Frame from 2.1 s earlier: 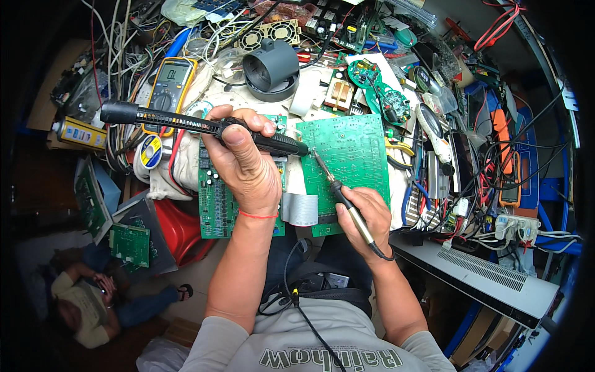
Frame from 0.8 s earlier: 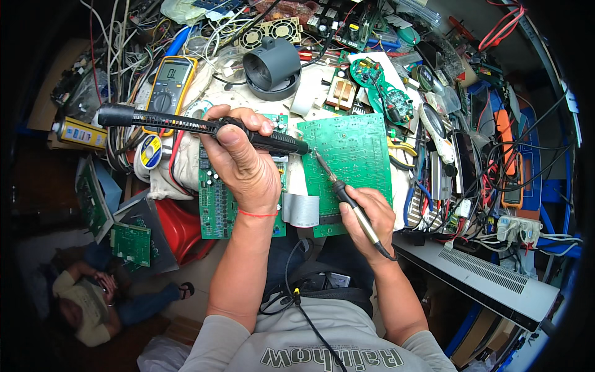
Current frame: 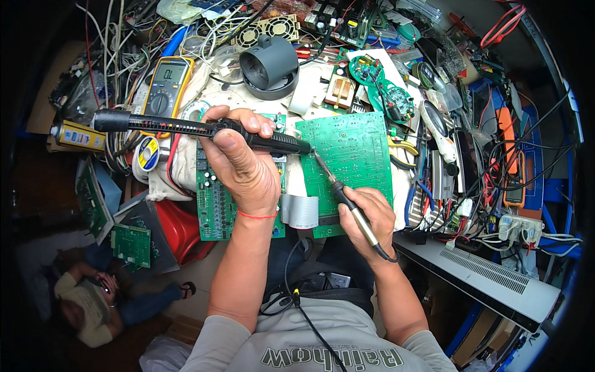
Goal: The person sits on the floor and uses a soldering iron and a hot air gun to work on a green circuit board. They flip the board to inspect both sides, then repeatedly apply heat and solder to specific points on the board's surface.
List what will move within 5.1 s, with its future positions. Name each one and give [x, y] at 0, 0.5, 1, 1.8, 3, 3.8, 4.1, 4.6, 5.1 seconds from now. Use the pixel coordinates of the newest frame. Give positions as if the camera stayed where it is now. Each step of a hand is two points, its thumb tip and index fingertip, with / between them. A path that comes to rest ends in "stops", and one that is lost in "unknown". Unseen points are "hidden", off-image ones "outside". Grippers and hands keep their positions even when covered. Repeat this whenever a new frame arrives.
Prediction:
black desoldering pump: [203, 129] [199, 132] [117, 271] [275, 293] [191, 139] [193, 142] [195, 141] [199, 135] [199, 135]
soldering iron: [348, 202] [348, 202] [403, 215] [318, 273] [352, 202] stops
left hand: [215, 138]/[226, 105] [209, 138]/[228, 112] [135, 310]/[135, 217] [306, 286]/[302, 289] [203, 128]/[219, 116] [208, 128]/[221, 121] [212, 129]/[223, 121] [218, 122]/[227, 116] [213, 122]/[225, 116]
right hand: [341, 208]/[347, 188] [342, 206]/[347, 186] [411, 234]/[408, 203] [325, 282]/[315, 246] [345, 208]/[352, 190] [341, 210]/[347, 193] [339, 212]/[342, 195] [338, 212]/[344, 194] [342, 210]/[348, 190]

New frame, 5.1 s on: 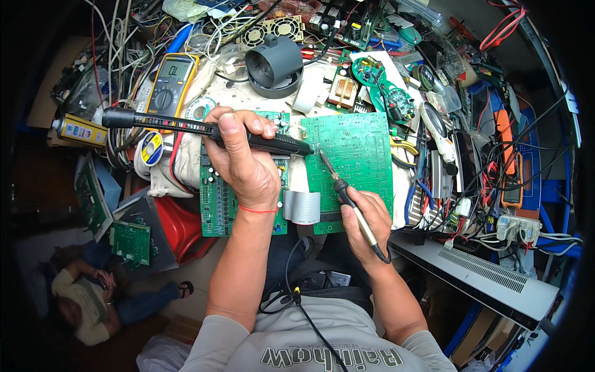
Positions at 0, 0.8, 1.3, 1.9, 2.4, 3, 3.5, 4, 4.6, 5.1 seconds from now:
left hand: [221, 116]/[232, 111] [220, 124]/[231, 115] [210, 131]/[225, 118] stops

